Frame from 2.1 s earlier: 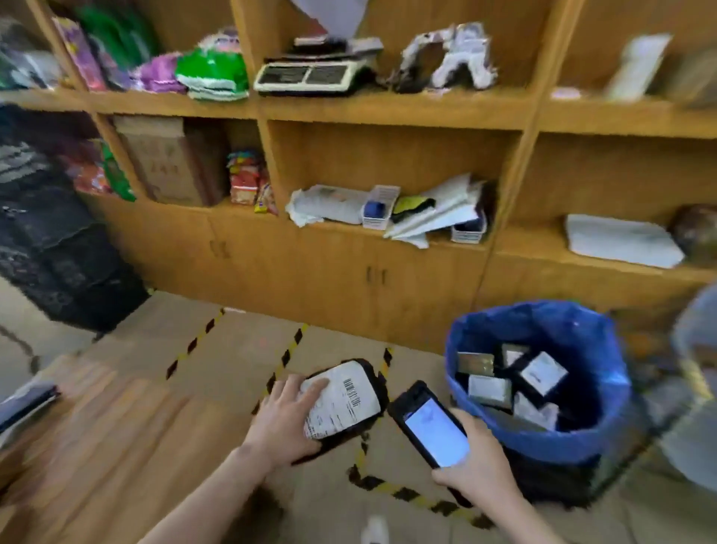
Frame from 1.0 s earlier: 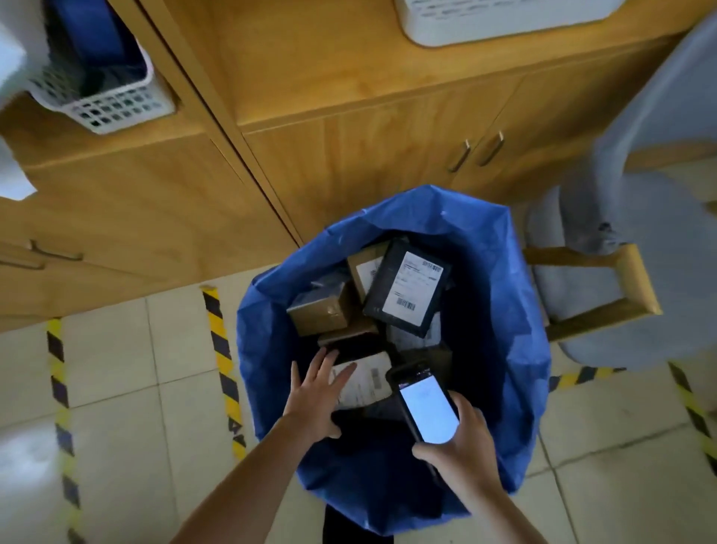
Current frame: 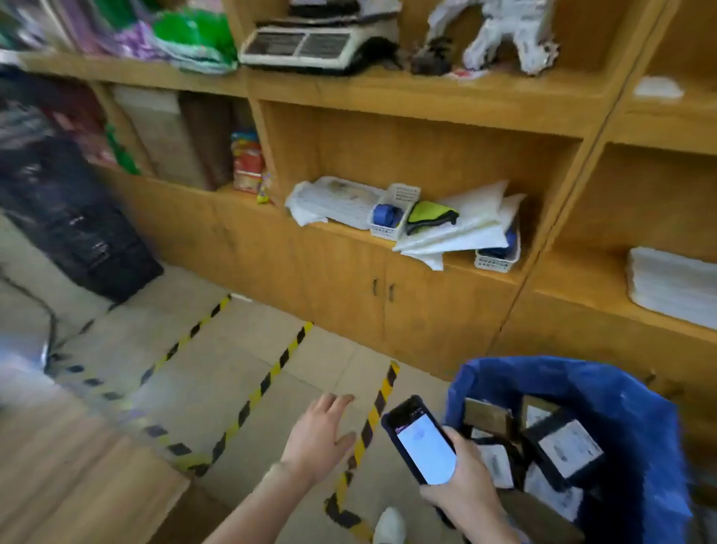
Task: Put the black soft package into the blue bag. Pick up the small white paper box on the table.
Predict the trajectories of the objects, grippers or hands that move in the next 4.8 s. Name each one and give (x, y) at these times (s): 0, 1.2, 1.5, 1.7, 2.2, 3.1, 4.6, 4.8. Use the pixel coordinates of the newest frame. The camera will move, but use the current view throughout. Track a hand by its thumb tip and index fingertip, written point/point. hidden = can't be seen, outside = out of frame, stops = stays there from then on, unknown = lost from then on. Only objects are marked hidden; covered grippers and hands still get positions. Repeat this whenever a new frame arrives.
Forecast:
black handheld scanner phone: (422, 445) outside outside outside outside outside (82, 503) (276, 472)
small cardboard box with white label: hidden outside outside outside outside outside outside (119, 473)
left hand: (353, 427)/(353, 390) outside outside outside outside outside outside (152, 503)/(144, 420)
right hand: (419, 491)/(430, 432) outside outside outside outside outside outside/(114, 452) (265, 530)/(302, 443)

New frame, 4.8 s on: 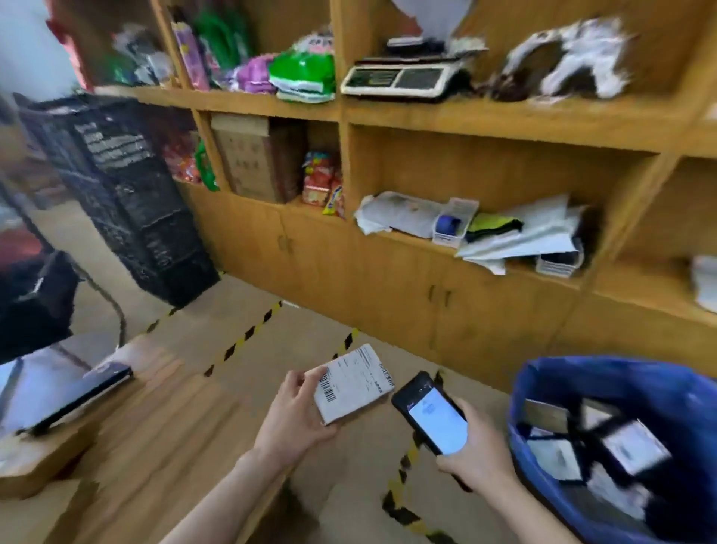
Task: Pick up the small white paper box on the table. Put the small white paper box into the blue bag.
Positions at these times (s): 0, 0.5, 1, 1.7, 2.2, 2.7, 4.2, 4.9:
black handheld scanner phone: (432, 416) outside outside outside (672, 454) (454, 391) outside outside
small cardboard box with white label: (352, 384) (607, 431) (618, 476) (583, 468) outside stops
left hand: (340, 426)/(326, 364) (605, 446)/(604, 398) (629, 461)/(635, 432) (636, 442)/(643, 422) (586, 409)/(585, 391) (383, 391)/(373, 371) outside outside
right hand: (431, 458)/(449, 398) outside (704, 505)/outside (706, 488)/outside (663, 476)/(685, 465) (459, 423)/(459, 381) outside outside

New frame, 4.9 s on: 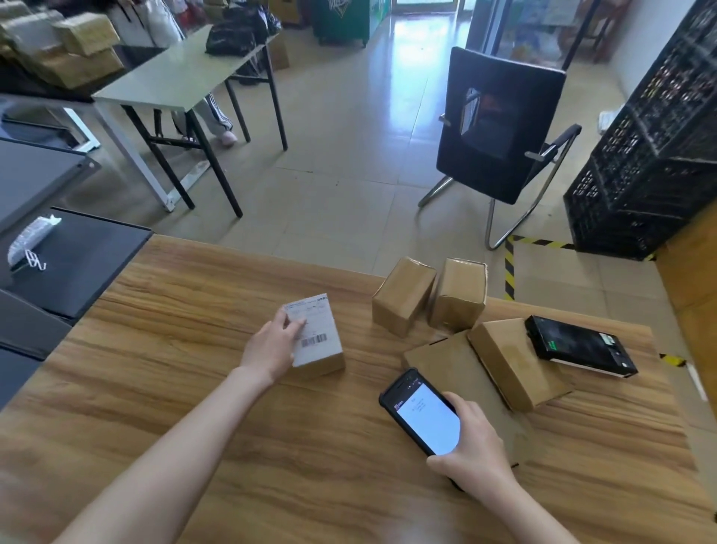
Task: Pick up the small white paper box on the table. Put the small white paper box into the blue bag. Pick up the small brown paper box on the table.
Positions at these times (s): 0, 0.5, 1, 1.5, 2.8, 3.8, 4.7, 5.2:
black handheld scanner phone: (423, 415) (436, 431) (433, 434) (480, 487) hidden hidden hidden hidden
small white-topped cardboard box: (313, 334) (341, 372) (341, 378) (360, 402) hidden hidden hidden hidden
left hand: (288, 347)/(301, 313) (310, 398)/(337, 334) (316, 394)/(336, 336) (328, 416)/(361, 360) unknown
right hand: (425, 458)/(441, 389) (439, 480)/(452, 405) (442, 479)/(449, 392) (489, 541)/(500, 442) unknown

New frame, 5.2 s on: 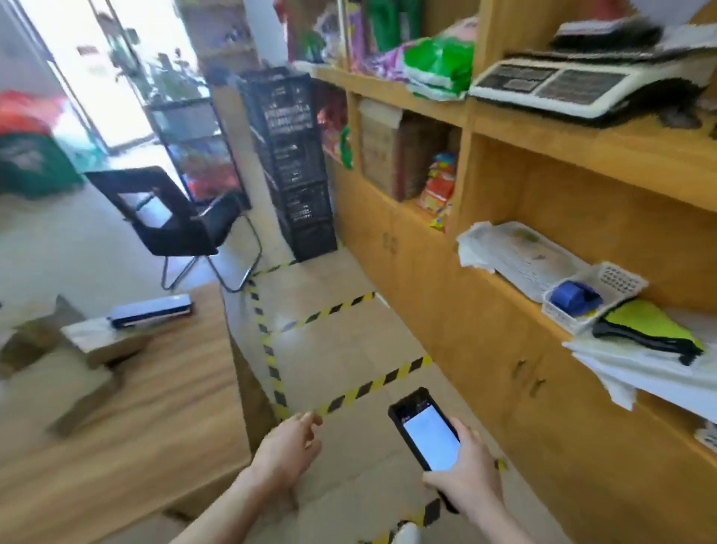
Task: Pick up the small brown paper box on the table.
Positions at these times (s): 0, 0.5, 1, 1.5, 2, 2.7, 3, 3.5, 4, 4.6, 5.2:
black handheld scanner phone: (428, 434) (171, 448) (4, 411) outside outside outside outside outside outside (93, 353) (390, 503)
small brown cardboard box with label: (20, 348) (20, 348) (20, 348) (20, 348) (13, 350) outside outside outside outside outside (347, 361)
left hand: (316, 437)/(321, 423) (34, 523)/(31, 502) outside outside outside outside outside outside outside outside (325, 385)/(359, 323)
right hand: (423, 476)/(446, 417) (158, 493)/(192, 416) outside/(32, 382) outside/(15, 357) outside/(13, 350) outside outside outside outside (76, 389)/(115, 336) (349, 535)/(405, 510)

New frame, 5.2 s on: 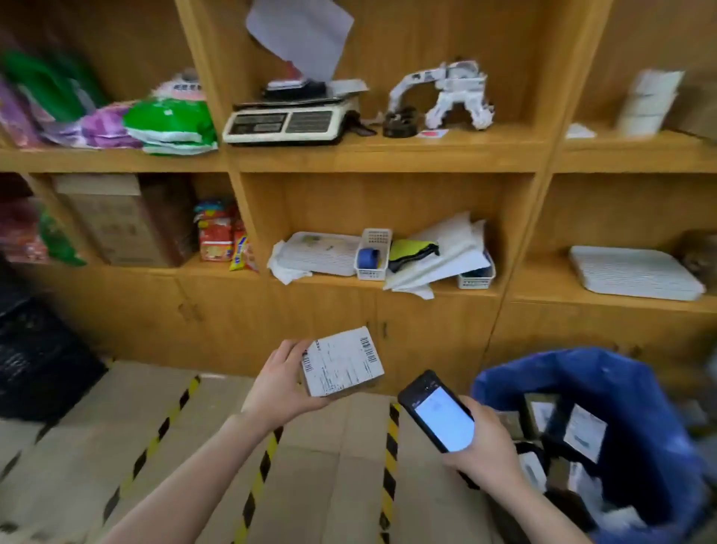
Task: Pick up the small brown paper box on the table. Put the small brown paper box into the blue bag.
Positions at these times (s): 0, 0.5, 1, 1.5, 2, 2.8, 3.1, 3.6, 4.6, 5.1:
black handheld scanner phone: (439, 415) (621, 428) (616, 447) (605, 443) (604, 387) (360, 435) outside outside outside outside
small brown cardboard box with label: (342, 362) (541, 347) (567, 379) (565, 394) (588, 355) hidden hidden hidden hidden hidden
left hand: (335, 399)/(313, 339) (522, 377)/(519, 335) (548, 408)/(546, 381) (545, 423)/(545, 398) (526, 368)/(525, 360) (272, 535)/(261, 514) outside outside outside outside
right hand: (439, 458)/(447, 410) (607, 452)/(629, 426) (601, 454)/(635, 454) (590, 448)/(622, 448) (598, 402)/(618, 388) (383, 468)/(359, 406) outside/(221, 542) outside outside outside

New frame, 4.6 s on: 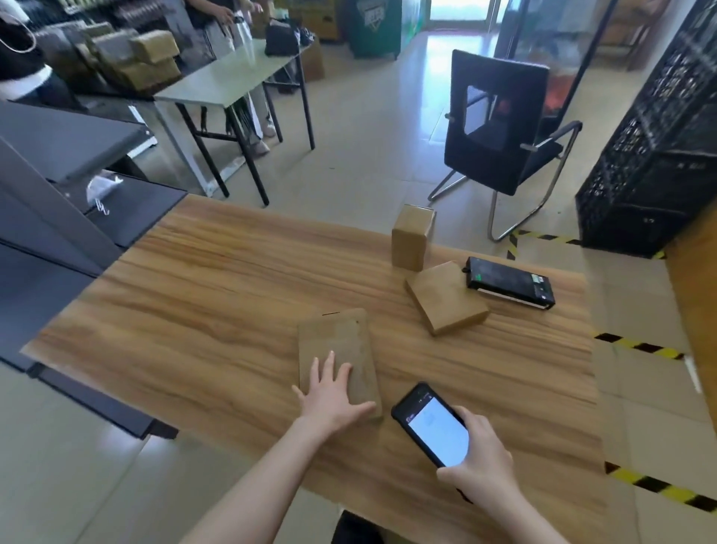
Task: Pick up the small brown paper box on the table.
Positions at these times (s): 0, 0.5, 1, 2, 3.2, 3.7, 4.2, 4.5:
black handheld scanner phone: (434, 427) (444, 421) (379, 407) (357, 351) (336, 333) (326, 331) stops
wide flat brown cardboard box: (337, 361) (333, 359) (280, 355) (288, 343) (248, 314) (257, 313) (266, 312) (284, 321)
left hand: (376, 404)/(349, 362) (382, 395)/(353, 345) (275, 369)/(269, 340) (290, 342)/(275, 314) (230, 340)/(251, 300) (254, 325)/(219, 287) (260, 327)/(219, 290) (276, 337)/(242, 292)
right hand: (434, 471)/(453, 403) (448, 463)/(459, 397) (385, 445)/(396, 374) (351, 380)/(377, 332) (335, 362)/(350, 310) (330, 357)/(342, 306) (328, 358)/(341, 304) (336, 356)/(344, 303)

